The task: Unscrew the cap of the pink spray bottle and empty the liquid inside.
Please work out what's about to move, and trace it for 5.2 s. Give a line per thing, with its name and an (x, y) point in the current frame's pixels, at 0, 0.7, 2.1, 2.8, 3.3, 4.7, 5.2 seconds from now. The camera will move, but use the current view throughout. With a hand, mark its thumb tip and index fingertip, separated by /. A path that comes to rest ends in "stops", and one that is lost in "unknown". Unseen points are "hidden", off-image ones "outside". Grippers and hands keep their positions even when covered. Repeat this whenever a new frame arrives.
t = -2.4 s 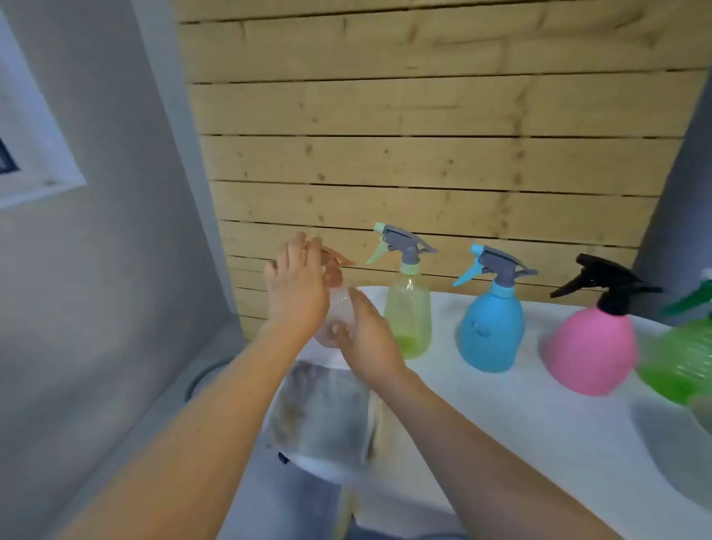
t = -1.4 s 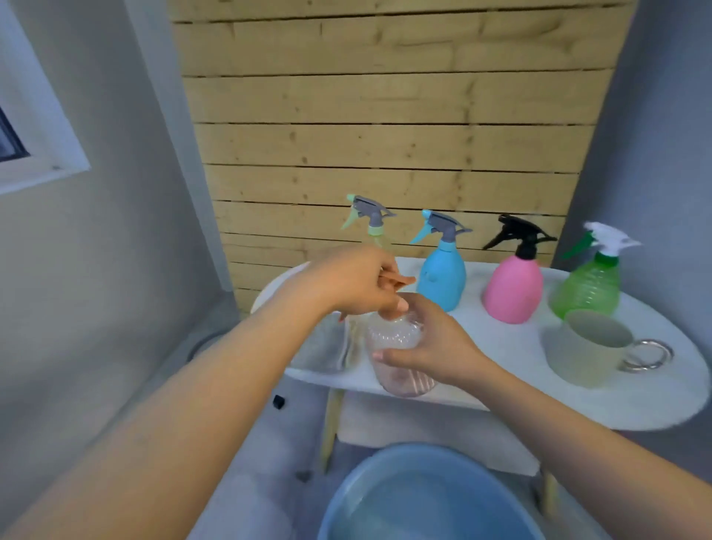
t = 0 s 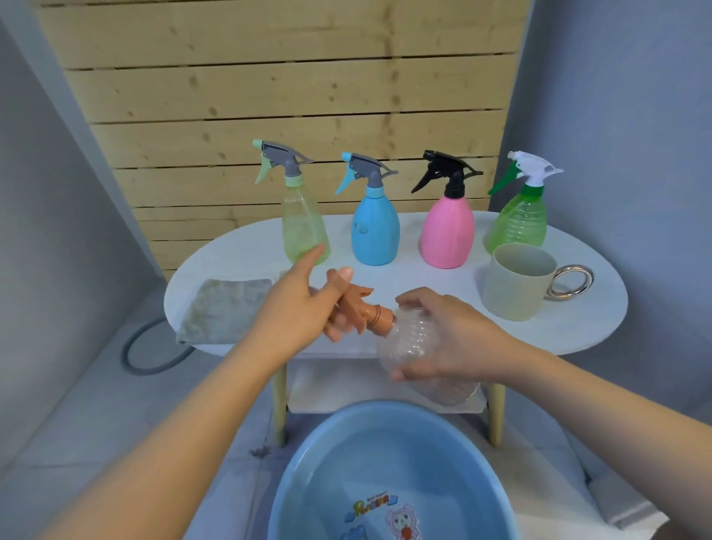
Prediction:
translucent pink ribbed bottle: (426, 354) (447, 346) (452, 312) (430, 317) (452, 336) (357, 397) (321, 456)
beige cup with metal ring handle: (520, 282) (520, 282) (520, 282) (520, 282) (520, 282) (442, 396) (399, 485)
left hand: (346, 270)/(334, 242) (332, 325)/(388, 280) (335, 285)/(338, 295) (372, 309)/(340, 283) (470, 368)/(436, 283) (368, 428)/(368, 340) (328, 486)/(325, 412)
right hand: (389, 376)/(392, 294) (404, 358)/(401, 289) (419, 308)/(451, 252) (400, 318)/(431, 260) (433, 329)/(446, 278) (444, 426)/(449, 350) (412, 468)/(405, 454)

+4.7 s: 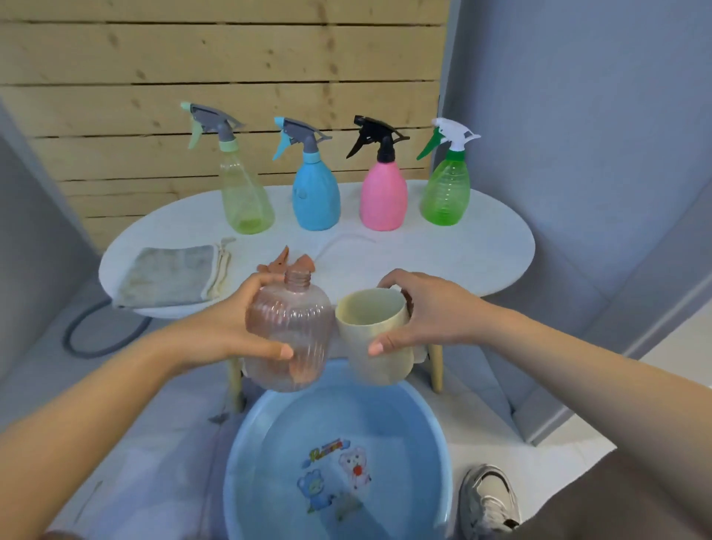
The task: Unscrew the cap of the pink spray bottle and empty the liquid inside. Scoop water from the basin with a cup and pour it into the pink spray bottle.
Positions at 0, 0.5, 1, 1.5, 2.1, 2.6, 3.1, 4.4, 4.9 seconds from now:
translucent pink ribbed bottle: (289, 332) (269, 399) (291, 417) (299, 415) (301, 423) (298, 426) (300, 420) (308, 411) (308, 412)
beige cup with metal ring handle: (375, 335) (341, 418) (344, 418) (341, 421) (346, 425) (348, 443) (352, 407) (344, 387) (342, 386)
left hand: (299, 356)/(299, 283) (274, 422)/(274, 363) (301, 442)/(283, 389) (308, 440)/(286, 391) (311, 445)/(289, 397) (310, 450)/(290, 400) (308, 445)/(292, 394) (320, 436)/(300, 386) (321, 435)/(303, 385)
right hand: (364, 348)/(375, 290) (354, 404)/(349, 395) (361, 401)/(349, 402) (363, 408)/(359, 412) (354, 415)/(361, 415) (358, 426)/(367, 427) (369, 400)/(376, 400) (361, 383)/(365, 378) (362, 384)/(366, 377)

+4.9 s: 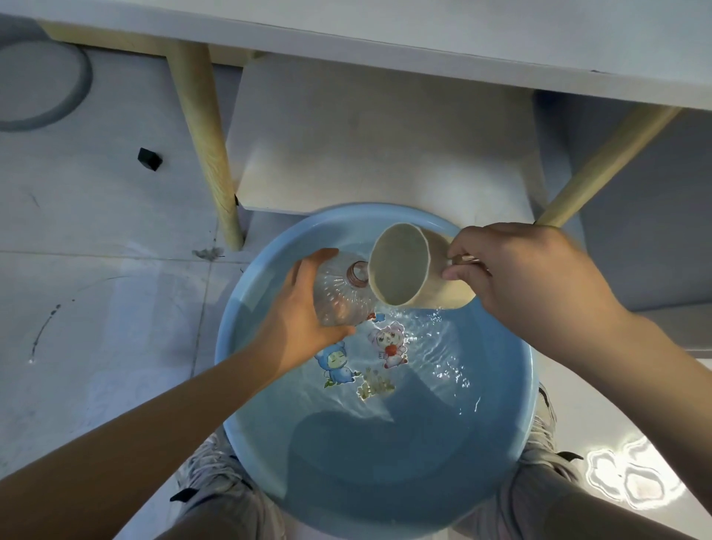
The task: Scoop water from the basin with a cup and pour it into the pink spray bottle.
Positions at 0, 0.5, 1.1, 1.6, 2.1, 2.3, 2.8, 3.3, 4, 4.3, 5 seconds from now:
translucent pink ribbed bottle: (344, 291) (346, 290) (348, 293) (349, 294) (351, 296) (352, 297) (356, 298) (357, 299) (358, 297) (356, 297) (336, 298)
beige cup with metal ring handle: (416, 268) (416, 264) (413, 264) (415, 258) (411, 252) (410, 249) (412, 241) (413, 237) (414, 234) (414, 231) (415, 314)
left hand: (360, 326)/(337, 248) (358, 326)/(339, 251) (359, 330)/(341, 254) (358, 333)/(342, 254) (361, 335)/(346, 256) (363, 335)/(347, 255) (367, 337)/(348, 255) (372, 339)/(348, 258) (372, 336)/(349, 255) (369, 335)/(349, 256) (355, 335)/(322, 253)
right hand: (453, 271)/(469, 266) (455, 267)/(472, 266) (454, 273)/(469, 272) (463, 272)/(467, 270) (476, 281)/(463, 271) (472, 284)/(459, 271) (472, 276)/(459, 263) (471, 267)/(458, 263) (459, 253)/(451, 258) (460, 246)/(452, 254) (427, 301)/(427, 287)

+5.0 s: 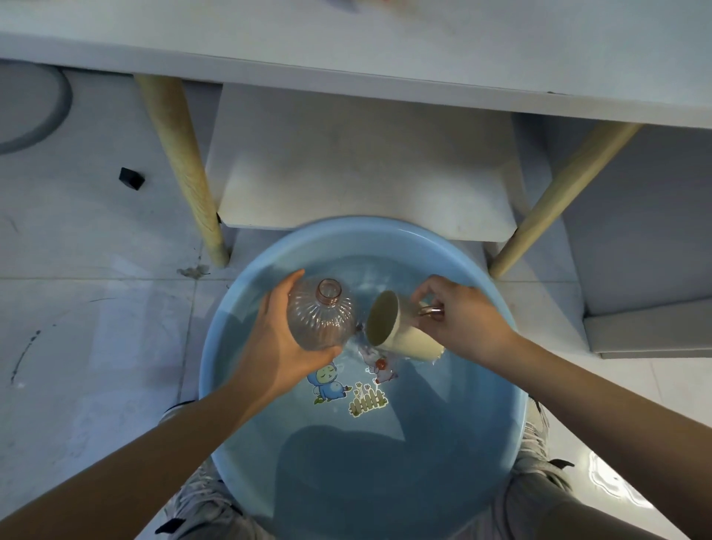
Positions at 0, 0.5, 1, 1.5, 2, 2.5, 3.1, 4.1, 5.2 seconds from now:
translucent pink ribbed bottle: (322, 314) (318, 313) (321, 316) (315, 311) (325, 317) (335, 319) (337, 318) (339, 318) (344, 320)
beige cup with metal ring handle: (402, 326) (386, 344) (395, 361) (387, 329) (399, 278) (395, 279) (397, 275) (398, 271) (395, 267)
left hand: (341, 351)/(305, 269) (338, 348)/(304, 268) (340, 351)/(304, 271) (336, 344)/(296, 266) (344, 354)/(310, 273) (349, 356)/(322, 275) (352, 353)/(327, 275) (353, 354)/(329, 280) (358, 359)/(333, 284)
right hand: (413, 313)/(413, 299) (394, 311)/(416, 311) (399, 318)/(424, 335) (429, 301)/(447, 328) (453, 247)/(469, 279) (444, 239)/(475, 271) (450, 226)/(475, 267) (449, 222)/(472, 261) (437, 219)/(459, 264)

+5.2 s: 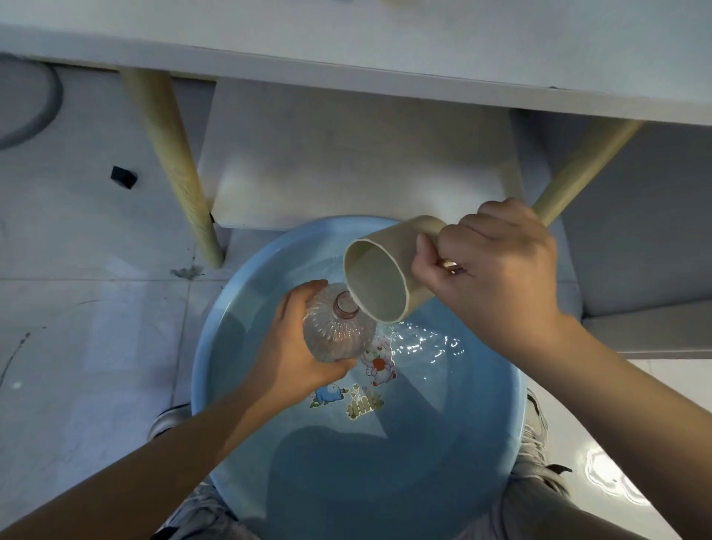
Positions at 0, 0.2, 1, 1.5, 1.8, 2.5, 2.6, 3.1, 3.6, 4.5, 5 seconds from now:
translucent pink ribbed bottle: (339, 323) (340, 323) (339, 324) (341, 326) (342, 325) (341, 325) (340, 324) (336, 323) (322, 319) (322, 321) (328, 323)
beige cup with metal ring handle: (390, 269) (390, 267) (380, 261) (380, 257) (379, 255) (374, 242) (374, 241) (401, 257) (404, 316) (390, 303) (396, 277)
left hand: (353, 362)/(328, 286) (355, 361)/(330, 284) (354, 361)/(330, 285) (356, 362)/(334, 290) (358, 363)/(334, 290) (359, 363)/(336, 291) (357, 362)/(335, 289) (357, 365)/(323, 281) (341, 360)/(304, 284) (344, 359)/(302, 281) (349, 360)/(311, 285)
right hand: (434, 219)/(457, 267) (428, 218)/(455, 264) (400, 227)/(439, 265) (391, 235)/(433, 264) (387, 238)/(432, 263) (383, 238)/(431, 261) (383, 238)/(431, 261) (428, 209)/(468, 246) (415, 299)/(436, 302) (434, 276)/(453, 305) (440, 252)/(466, 281)

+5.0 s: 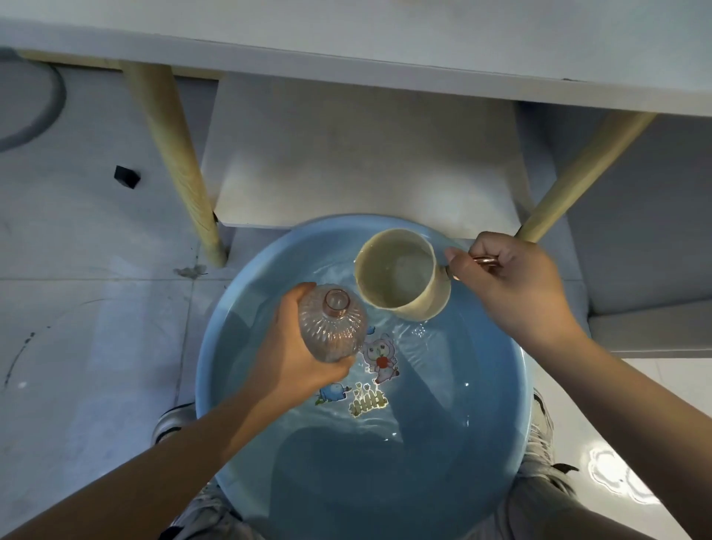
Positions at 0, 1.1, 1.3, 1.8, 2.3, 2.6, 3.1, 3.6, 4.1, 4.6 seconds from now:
translucent pink ribbed bottle: (333, 322) (341, 323) (341, 323) (341, 323) (341, 322) (341, 323) (340, 323) (341, 324) (338, 323) (314, 309)
beige cup with metal ring handle: (402, 275) (397, 274) (398, 271) (398, 265) (396, 259) (393, 256) (387, 253) (380, 246) (374, 238) (418, 284)
left hand: (354, 359)/(315, 284) (361, 362)/(329, 284) (360, 363)/(327, 284) (361, 362)/(327, 285) (357, 361)/(326, 285) (360, 362)/(327, 286) (358, 359)/(327, 287) (364, 360)/(330, 291) (363, 363)/(328, 289) (345, 345)/(299, 271)
right hand: (446, 250)/(473, 279) (440, 240)/(472, 271) (437, 239)/(470, 270) (432, 240)/(468, 267) (424, 243)/(460, 268) (418, 244)/(452, 265) (406, 257)/(443, 275) (402, 259)/(435, 277) (399, 259)/(439, 273) (437, 252)/(473, 275)

